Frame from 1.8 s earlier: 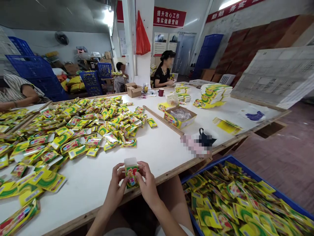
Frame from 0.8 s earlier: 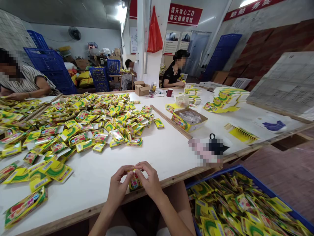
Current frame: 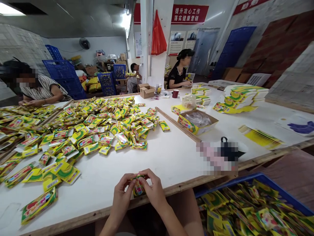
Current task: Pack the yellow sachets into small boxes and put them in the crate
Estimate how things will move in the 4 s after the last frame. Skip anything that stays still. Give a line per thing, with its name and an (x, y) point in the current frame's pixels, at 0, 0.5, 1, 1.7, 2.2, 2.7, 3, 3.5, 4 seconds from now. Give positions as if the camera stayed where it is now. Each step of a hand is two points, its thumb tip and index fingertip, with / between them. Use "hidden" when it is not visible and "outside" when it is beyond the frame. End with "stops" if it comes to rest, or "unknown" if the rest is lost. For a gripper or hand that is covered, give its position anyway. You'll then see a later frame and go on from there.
small yellow-green box: (105, 140) (105, 140) (110, 145) (142, 181) (142, 181) (141, 182) (142, 184) hidden hidden
small yellow-green box: (122, 139) (122, 139) (122, 139) (122, 139) (122, 139) (122, 139) (122, 139) (122, 139) (124, 148)
left hand: (136, 180)/(137, 176) (113, 152)/(116, 144) (112, 149)/(109, 145) (142, 178)/(142, 171) (140, 173)/(140, 167) (140, 172)/(141, 170) (140, 175)/(142, 173) (128, 155)/(123, 147) (124, 150)/(125, 151)

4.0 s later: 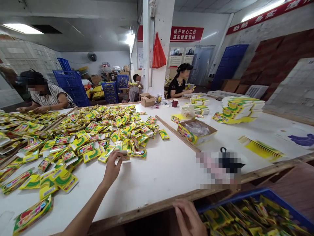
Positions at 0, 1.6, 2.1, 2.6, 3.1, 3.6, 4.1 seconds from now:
small yellow-green box: (123, 155) (135, 192) hidden hidden hidden hidden hidden
small yellow-green box: hidden (118, 149) (118, 149) (119, 160) (142, 186) (137, 189) (134, 193)
left hand: (123, 158)/(124, 158) (135, 185)/(138, 183) (126, 158)/(123, 152) (116, 161)/(117, 158) (136, 183)/(134, 171) (133, 182)/(135, 177) (131, 179)/(132, 178)
right hand: (171, 204)/(167, 201) (139, 184)/(136, 182) unknown

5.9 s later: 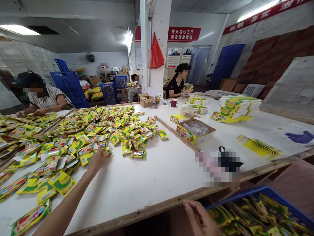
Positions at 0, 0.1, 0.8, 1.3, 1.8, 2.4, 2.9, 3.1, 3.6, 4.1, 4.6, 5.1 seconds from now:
small yellow-green box: (105, 151) (116, 165) (137, 197) (140, 200) (139, 199) (138, 196) (136, 196) (136, 197) (137, 195) (140, 194) (175, 197) hidden
left hand: (108, 153)/(106, 148) (113, 162)/(111, 153) (131, 193)/(130, 185) (133, 197)/(131, 187) (131, 193)/(129, 186) (132, 190)/(133, 186) (131, 188)/(131, 186) (131, 189)/(131, 188) (132, 188)/(132, 187) (134, 188)/(134, 181) (147, 181)/(149, 175) (128, 150)/(124, 145)
right hand: (182, 203)/(179, 201) (167, 198)/(165, 195) (138, 190)/(136, 186) (133, 191)/(134, 188) (134, 187)/(135, 188) (139, 190)/(136, 185) (138, 190)/(136, 185) (138, 190)/(135, 185) (138, 187)/(135, 184) (141, 187)/(140, 180) (182, 197)/(177, 194) (201, 220)/(196, 218)

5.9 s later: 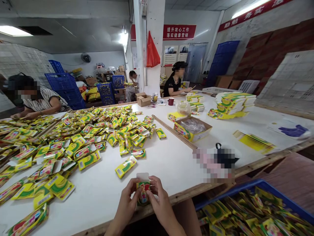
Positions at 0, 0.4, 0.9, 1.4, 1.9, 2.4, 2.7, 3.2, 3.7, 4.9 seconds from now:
small yellow-green box: (126, 167) (126, 167) (126, 167) (126, 167) (126, 167) (128, 165) (137, 177) (142, 193) (140, 194) hidden
small yellow-green box: (138, 153) (138, 153) (138, 153) (138, 153) (138, 153) (138, 153) (138, 153) (138, 153) (138, 153) (140, 159)
left hand: (142, 188)/(142, 182) (138, 185)/(138, 177) (140, 190)/(143, 186) (140, 190)/(140, 186) (140, 196)/(142, 187) (126, 169)/(122, 160) (135, 178)/(137, 175) (138, 187)/(140, 182) (138, 185)/(140, 181) (135, 157)/(137, 157)
right hand: (149, 190)/(148, 178) (146, 182)/(143, 181) (147, 189)/(142, 185) (147, 188)/(143, 186) (151, 190)/(147, 189) (236, 230)/(234, 227) (162, 189)/(161, 184) (147, 183)/(144, 182) (143, 183)/(141, 183) unknown

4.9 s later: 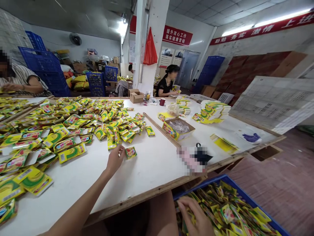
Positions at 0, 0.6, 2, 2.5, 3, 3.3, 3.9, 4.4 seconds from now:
small yellow-green box: (130, 153) (134, 181) (133, 184) hidden hidden hidden hidden hidden
small yellow-green box: (72, 153) (72, 153) (72, 153) (72, 153) (77, 151) (99, 167) (121, 186) (123, 186)
left hand: (125, 150)/(127, 151) (130, 177)/(129, 171) (130, 177)/(132, 176) (103, 156)/(100, 148) (84, 154)/(81, 147) (99, 162)/(99, 158) (118, 177)/(120, 171) (122, 178)/(125, 175)

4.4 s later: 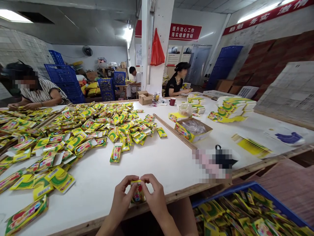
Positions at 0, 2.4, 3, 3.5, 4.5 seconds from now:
small yellow-green box: (116, 153) (117, 153) (143, 174) (142, 186) (141, 188)
left hand: (136, 182)/(139, 179) (125, 162)/(119, 153) (140, 189)/(138, 178) (138, 182)/(139, 176) (138, 177)/(139, 177)
right hand: (142, 180)/(140, 181) outside (154, 179)/(158, 171) (147, 181)/(143, 176) (144, 174)/(142, 176)

